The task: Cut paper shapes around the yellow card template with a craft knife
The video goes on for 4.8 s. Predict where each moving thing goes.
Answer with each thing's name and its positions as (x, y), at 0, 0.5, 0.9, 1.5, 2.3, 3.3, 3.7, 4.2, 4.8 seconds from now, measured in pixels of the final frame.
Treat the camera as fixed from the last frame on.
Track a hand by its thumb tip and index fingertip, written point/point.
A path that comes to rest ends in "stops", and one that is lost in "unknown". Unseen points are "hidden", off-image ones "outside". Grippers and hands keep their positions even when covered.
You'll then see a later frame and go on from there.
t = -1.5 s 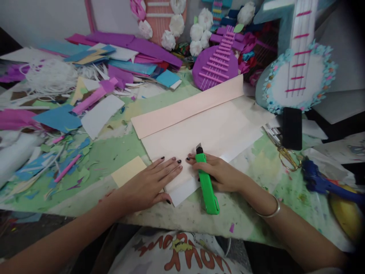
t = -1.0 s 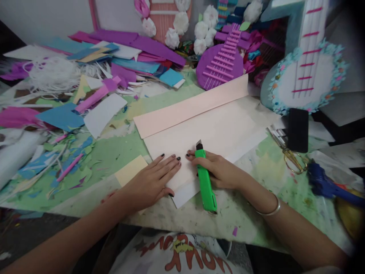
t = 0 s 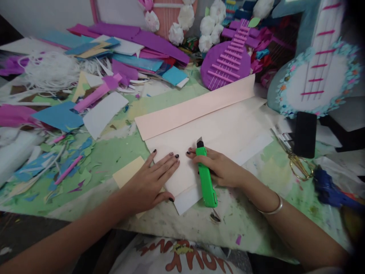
green craft knife: (205, 175) (201, 171) (203, 170) (210, 172) (214, 189) (211, 192) (222, 192) (259, 200) (275, 212)
small pale pink paper piece: hidden hidden hidden hidden (169, 152) (161, 140) (161, 140) (161, 142) (162, 146)
left hand: (176, 196)/(181, 163) (176, 199)/(180, 161) (175, 196)/(180, 161) (186, 222)/(185, 196) (166, 141)/(167, 141) (146, 127)/(148, 126) (147, 127)/(149, 127) (151, 129)/(157, 130) (165, 149)/(171, 153)
right hand: (204, 171)/(192, 164) (201, 168)/(189, 161) (200, 166)/(190, 160) (208, 170)/(198, 162) (210, 183)/(200, 174) (211, 187)/(198, 178) (233, 197)/(216, 171) (263, 183)/(250, 172) (284, 220)/(279, 198)

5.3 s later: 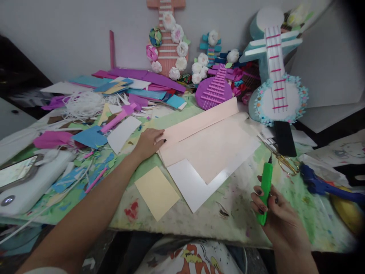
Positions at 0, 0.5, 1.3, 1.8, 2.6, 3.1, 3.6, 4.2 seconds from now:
green craft knife: (265, 190) (261, 175) (209, 146) (207, 146) (207, 149) (204, 148) (201, 148) (200, 150)
small pale pink paper piece: (172, 151) (172, 151) (169, 151) (170, 151) (172, 154) (173, 158) stops
left hand: (165, 139)/(166, 132) (164, 141)/(163, 136) (157, 139)/(158, 135) (160, 137)/(161, 134) (176, 155)/(182, 157) (177, 153)/(181, 152) (178, 153)/(182, 150) (177, 150)/(183, 150)
right hand: (269, 197)/(262, 183) (265, 172)/(257, 173) (207, 156)/(209, 153) (210, 157)/(212, 149) (220, 151)/(212, 147) (217, 147)/(208, 145) (210, 147)/(201, 145) (210, 148)/(198, 146)

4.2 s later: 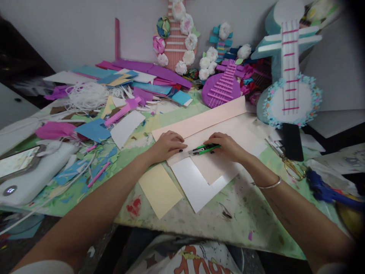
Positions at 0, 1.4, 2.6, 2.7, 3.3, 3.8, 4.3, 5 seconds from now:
left hand: (181, 148)/(187, 148) (170, 138)/(165, 134) (186, 148)/(195, 144) (185, 148)/(194, 143) (183, 144)/(189, 143) (182, 143)/(182, 147) stops

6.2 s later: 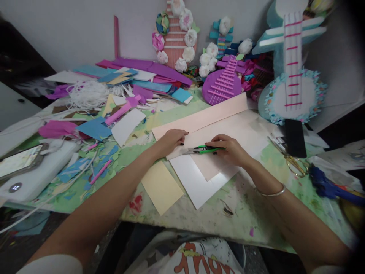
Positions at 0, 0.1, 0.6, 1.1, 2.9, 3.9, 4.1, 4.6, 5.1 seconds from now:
green craft knife: (202, 150) (201, 149) (203, 150) (204, 152) (200, 157) (202, 160) (199, 161) (202, 162) (199, 164)
left hand: (183, 140)/(183, 144) (183, 140)/(184, 144) (188, 144)/(189, 139) (189, 148)/(191, 140) stops
right hand: (217, 149)/(204, 145) (216, 148)/(202, 145) (217, 149)/(200, 146) (218, 151)/(204, 148) (214, 156)/(199, 152) (217, 159)/(200, 156) (213, 159)/(197, 156) (218, 161)/(201, 159) (214, 163)/(197, 160)

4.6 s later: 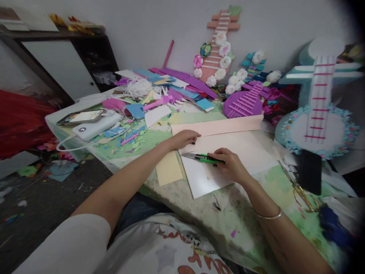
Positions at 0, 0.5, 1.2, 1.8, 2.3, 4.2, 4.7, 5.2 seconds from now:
green craft knife: (205, 158) (202, 159) (237, 152) (255, 155) (275, 164) (281, 190) stops
small pale pink paper piece: (187, 148) (187, 148) (185, 141) (183, 130) (182, 119) (188, 110) stops
left hand: (198, 144)/(201, 139) (198, 144)/(201, 139) (189, 130)/(189, 124) (189, 122)/(189, 118) (182, 122)/(180, 117) (183, 124)/(183, 120) (179, 123)/(179, 120) unknown
right hand: (220, 163)/(205, 156) (216, 163)/(202, 155) (240, 161)/(237, 151) (253, 166)/(253, 158) (272, 174)/(273, 169) (213, 160)/(210, 162) (207, 163)/(201, 150) (209, 164)/(200, 150)

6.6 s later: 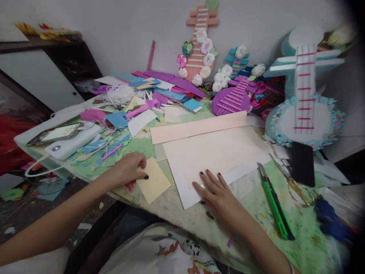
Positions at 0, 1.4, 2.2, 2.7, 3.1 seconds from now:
yellow card template: (153, 180) (195, 172) (197, 164) (194, 165) (194, 171)
left hand: (145, 173)/(142, 166) (187, 159)/(186, 156) (184, 154)/(185, 149) (189, 199)/(193, 188) (186, 201)/(189, 195)
right hand: (209, 195)/(193, 185) (213, 192)/(206, 187) (206, 164)/(208, 156) (204, 167)/(204, 162) (205, 173)/(203, 168)

